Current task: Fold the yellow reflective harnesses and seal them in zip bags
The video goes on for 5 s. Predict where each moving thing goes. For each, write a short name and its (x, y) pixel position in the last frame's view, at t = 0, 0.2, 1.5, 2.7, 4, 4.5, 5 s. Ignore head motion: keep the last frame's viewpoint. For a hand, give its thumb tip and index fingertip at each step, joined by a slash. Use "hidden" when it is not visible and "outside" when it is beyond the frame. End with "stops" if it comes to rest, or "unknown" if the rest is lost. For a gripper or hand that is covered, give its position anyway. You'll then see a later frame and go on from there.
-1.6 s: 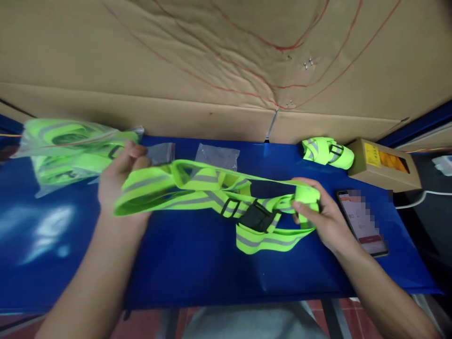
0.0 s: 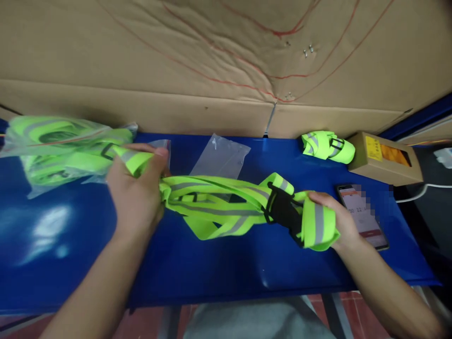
yellow reflective harness: (226, 202) (212, 192) (235, 199) (231, 196) hidden (247, 219) (232, 216)
right hand: (303, 193)/(296, 199) (296, 195)/(297, 189) (276, 218)/(278, 222) (262, 230)/(266, 207) unknown

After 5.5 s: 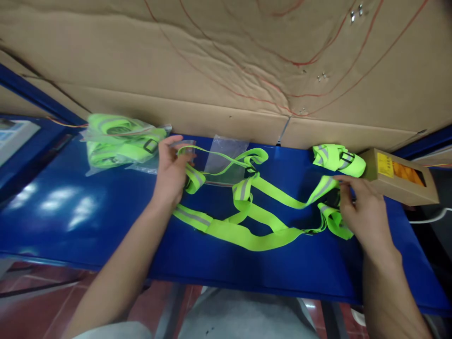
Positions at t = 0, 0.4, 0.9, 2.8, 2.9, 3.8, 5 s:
yellow reflective harness: (251, 202) (248, 202) (251, 217) (221, 189) (211, 189) (241, 187) (270, 191)
left hand: (191, 154)/(184, 140) (258, 216)/(262, 193) (253, 188)/(264, 166) (168, 144)/(156, 143) unknown
right hand: (344, 188)/(336, 179) (277, 198)/(274, 185) (252, 185)/(243, 178) (276, 171)/(270, 156) (261, 174)/(253, 153) (262, 173)/(255, 153) (290, 144)/(292, 139)

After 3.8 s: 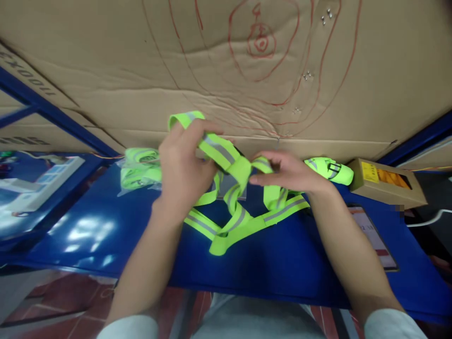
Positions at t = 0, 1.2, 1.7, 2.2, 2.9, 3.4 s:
yellow reflective harness: (237, 193) (266, 200) (264, 196) (263, 198) (250, 205) (254, 208)
left hand: (219, 144)/(218, 133) (250, 255)/(256, 240) (234, 233)/(235, 211) (208, 237)/(209, 229) (192, 240)/(186, 228) (208, 272)/(213, 265)
right hand: (249, 181)/(247, 168) (282, 159)/(284, 155) (289, 153)/(293, 150) (292, 158)/(298, 152) (312, 236)/(314, 213) (318, 246)/(304, 226)

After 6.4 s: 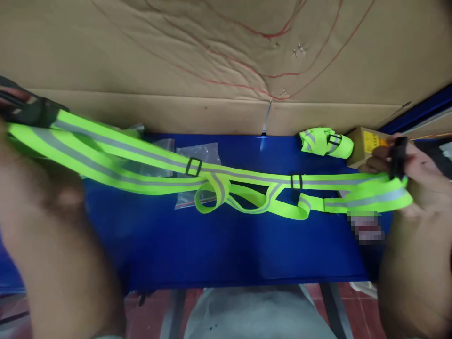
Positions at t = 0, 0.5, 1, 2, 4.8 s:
yellow reflective harness: (230, 184) (249, 197) (242, 193) (239, 190) (145, 171)
right hand: (406, 160)/(381, 143) (283, 191)/(276, 176) (274, 200)/(271, 186) (274, 199)/(273, 182) (264, 227)/(250, 206)

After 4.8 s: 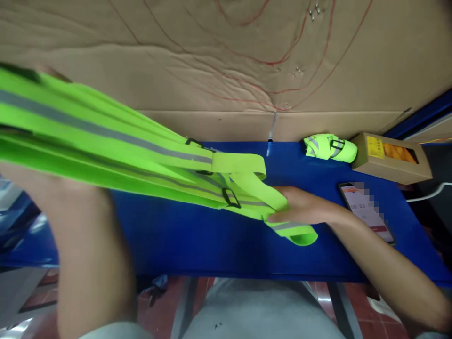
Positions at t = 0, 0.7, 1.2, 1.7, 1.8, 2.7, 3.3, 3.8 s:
yellow reflective harness: (177, 168) (253, 193) (263, 206) (265, 212) (266, 212) (266, 196) (263, 198) (262, 193)
left hand: outside/(34, 51) (191, 251)/(213, 241) (209, 274)/(239, 259) (255, 297)/(264, 273) (257, 292)/(262, 270) (259, 267)/(267, 244) (243, 152)/(240, 150) (229, 157)/(238, 142)
right hand: (268, 220)/(256, 202) (307, 139)/(302, 135) (300, 156)/(286, 133) (289, 151)/(291, 138) (281, 154)/(287, 140) (261, 142)/(265, 129) (275, 156)/(268, 135) (272, 164)/(265, 147)

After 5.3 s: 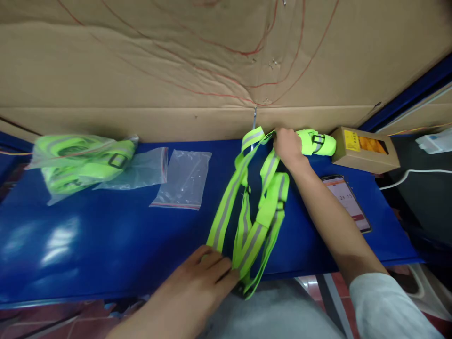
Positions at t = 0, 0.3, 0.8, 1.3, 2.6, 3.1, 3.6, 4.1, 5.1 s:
yellow reflective harness: (254, 207) (237, 208) (235, 212) (230, 211) (232, 206) (232, 208) (228, 209) (229, 209) (231, 201)
left hand: (220, 285)/(242, 282) (170, 304)/(208, 273) (195, 316)/(212, 294) (195, 296)/(212, 278) (241, 304)/(240, 267) (223, 278)/(237, 260) (237, 298)/(240, 268) (236, 297)/(234, 278) (247, 293)/(243, 268)
right hand: (273, 136)/(270, 137) (275, 129)/(271, 125) (276, 130)/(271, 128) (258, 150)/(258, 141) (222, 202)/(217, 195) (226, 195)/(221, 186) (218, 208)/(216, 197) (245, 219)/(247, 229) (246, 233)/(244, 237)

